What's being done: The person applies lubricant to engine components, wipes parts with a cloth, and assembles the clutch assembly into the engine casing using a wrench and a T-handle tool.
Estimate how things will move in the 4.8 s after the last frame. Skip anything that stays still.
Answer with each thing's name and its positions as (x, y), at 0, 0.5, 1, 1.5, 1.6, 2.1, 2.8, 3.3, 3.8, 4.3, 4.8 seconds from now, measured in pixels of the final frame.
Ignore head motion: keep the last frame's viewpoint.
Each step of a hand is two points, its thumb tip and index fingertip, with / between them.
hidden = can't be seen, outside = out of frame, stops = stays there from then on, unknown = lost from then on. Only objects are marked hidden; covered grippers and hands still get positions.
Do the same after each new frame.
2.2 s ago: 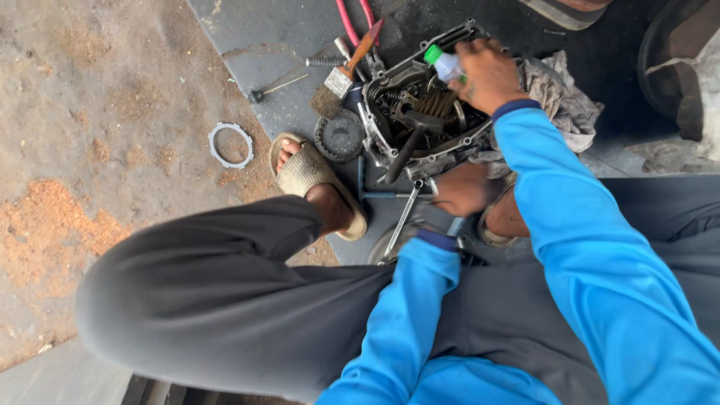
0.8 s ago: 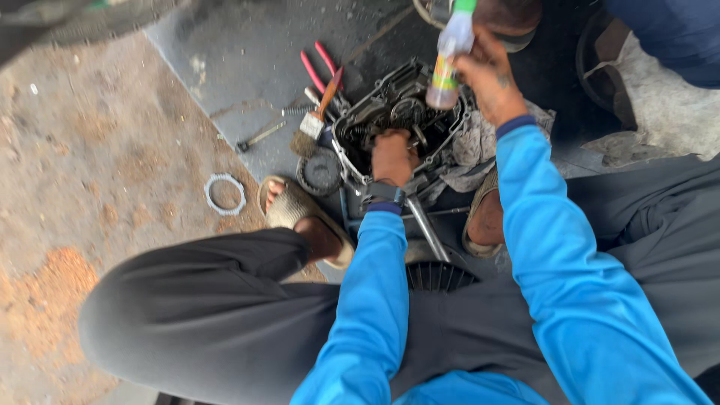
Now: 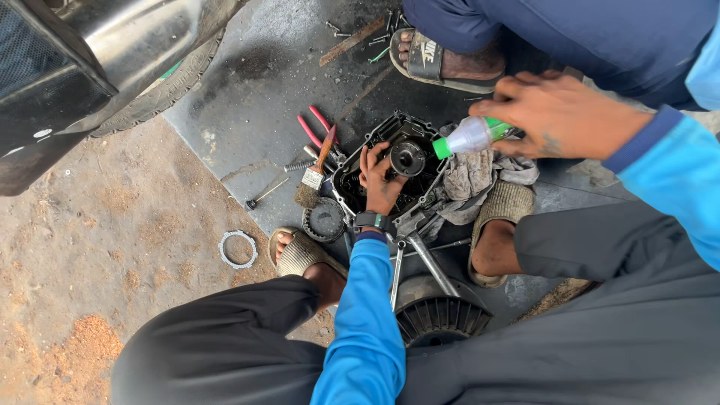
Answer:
clear plastic bottle with green cap: (481, 132) (446, 139) (441, 136) (437, 152) (432, 150) (513, 157) (475, 155) (457, 189) (460, 192) (450, 189) (452, 188)
round metal rotor with tubular hub: (406, 159) (393, 152) (393, 146) (390, 140) (378, 140) (394, 169) (391, 189) (381, 191) (377, 188) (375, 187) (387, 182)
left hand: (409, 177)/(406, 160) (404, 167)/(398, 147) (401, 146)/(400, 159) (401, 141)/(403, 146) (383, 133)/(390, 152) (396, 181)/(399, 181) (365, 163)/(387, 173) (356, 175)/(385, 175) (355, 178)/(380, 180) (402, 185)/(371, 176) (407, 173)/(386, 167)
right hand: (496, 156)/(468, 111) (474, 137)/(446, 122) (469, 136)/(455, 125) (457, 157)/(442, 139) (451, 158)/(440, 144) (503, 196)/(522, 158) (502, 158)/(508, 141) (451, 201)/(475, 172) (453, 205)/(477, 182) (447, 195)/(473, 181) (443, 194)/(466, 175)

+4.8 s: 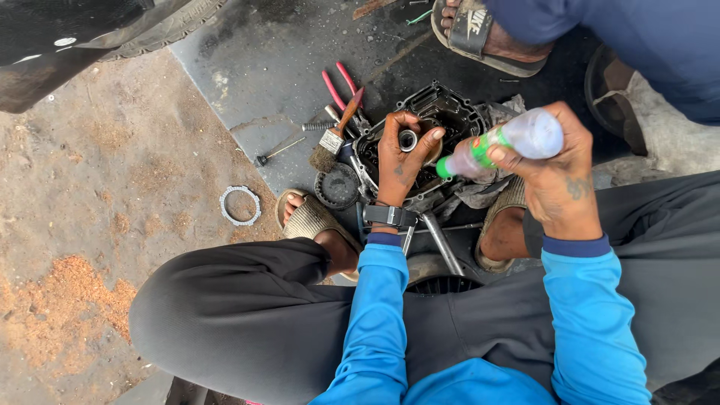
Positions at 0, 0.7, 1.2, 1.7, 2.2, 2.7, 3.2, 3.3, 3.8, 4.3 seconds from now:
clear plastic bottle with green cap: (499, 147) (529, 128) (518, 115) (522, 129) (523, 124) (562, 124) (545, 133) (545, 133) (558, 126) (556, 127)
round metal rotor with tubular hub: (416, 142) (416, 129) (412, 142) (419, 145) (425, 139) (446, 148) (439, 149) (440, 150) (450, 148) (445, 145)
left hand: (440, 134)/(416, 125) (421, 127)/(418, 118) (388, 120)/(414, 120) (404, 127)/(416, 124) (410, 125)/(425, 119) (430, 119)/(447, 123) (427, 119)/(445, 127) (428, 120)/(443, 125) (443, 125)/(454, 111) (453, 134)/(461, 124)
right hand: (489, 153)/(518, 135) (514, 139)/(546, 124) (519, 111)/(541, 84) (529, 124)/(554, 97) (529, 115)/(564, 84) (594, 105)/(610, 75) (679, 118)/(580, 111) (676, 121)/(579, 113) (672, 122)/(596, 104) (675, 111)/(591, 110)

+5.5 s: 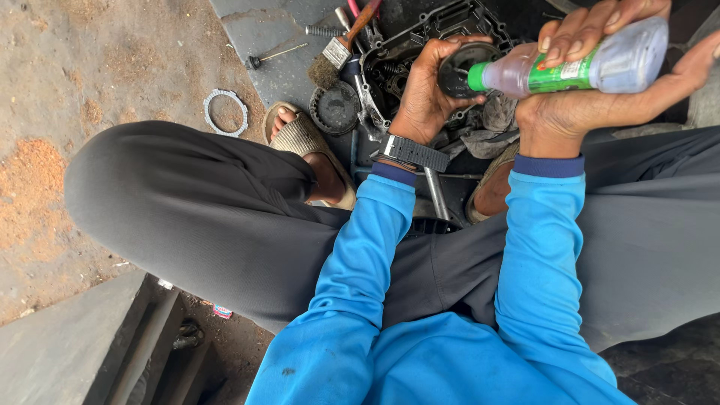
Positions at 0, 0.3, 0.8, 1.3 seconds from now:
clear plastic bottle with green cap: (565, 65) (585, 64) (578, 62) (594, 65)
left hand: (448, 44)/(482, 41) (435, 28)/(485, 35) (439, 37)/(464, 31) (435, 31)/(486, 48)
right hand: (717, 65)/(610, 40) outside/(629, 39) (718, 83)/(621, 45) outside/(633, 45)

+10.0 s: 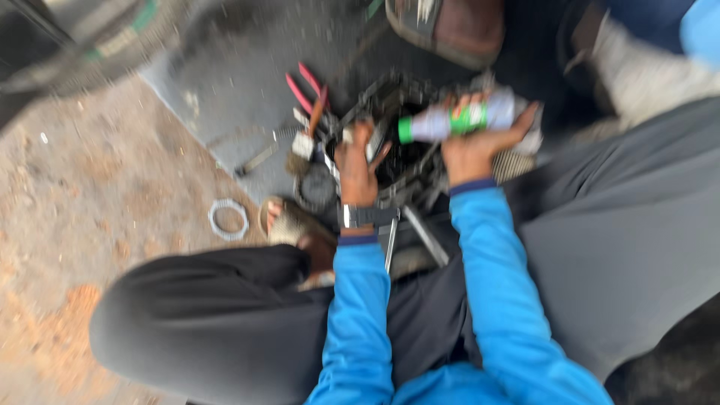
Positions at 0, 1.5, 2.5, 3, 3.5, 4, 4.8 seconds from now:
clear plastic bottle with green cap: (459, 119) hidden hidden (372, 201) (372, 201) (372, 201) hidden
round metal rotor with tubular hub: (375, 135) (384, 153) (405, 132) (466, 146) (412, 124) (425, 163) (346, 202)
stained grey cloth rag: (512, 129) (494, 156) (503, 205) (514, 214) (493, 203) (512, 240) (459, 276)
left hand: (366, 135)/(362, 122) (360, 136)/(384, 131) (386, 114)/(392, 99) (488, 150)/(474, 125) (413, 116)/(402, 102) (405, 135)/(426, 123) (323, 194)/(315, 152)
right hand: (539, 108)/(490, 103) (461, 165)/(476, 159) (459, 163)/(467, 146) (444, 166)/(458, 141) (425, 174)/(442, 143) (452, 236)/(473, 192) (385, 270)/(397, 211)

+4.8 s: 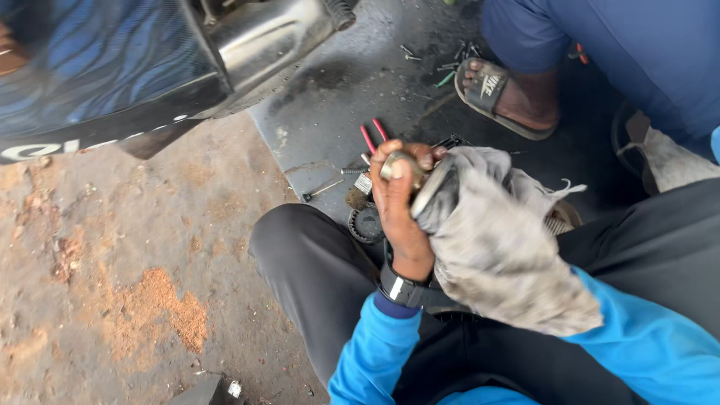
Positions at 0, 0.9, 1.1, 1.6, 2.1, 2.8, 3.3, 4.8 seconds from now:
round metal rotor with tubular hub: (419, 180) (387, 187) (371, 186) (378, 193) (397, 192) (424, 187) (425, 180) (416, 190)
stained grey cloth rag: (501, 242) (463, 224) (481, 211) (480, 209) (458, 229) (475, 231) (492, 205) (472, 214)
left hand: (405, 170)/(403, 142) (362, 176)/(371, 154) (340, 172)/(361, 150) (356, 190)/(373, 168) (395, 193)/(387, 167) (422, 179)/(397, 160) (407, 169)/(413, 154) (384, 161)/(407, 166)
right hand: (444, 230)/(459, 188) (400, 233)/(408, 184) (393, 236)/(402, 184) (400, 231)/(408, 174) (391, 231)/(399, 172) (409, 201)/(422, 151) (429, 191)/(439, 142) (420, 198)/(422, 157)

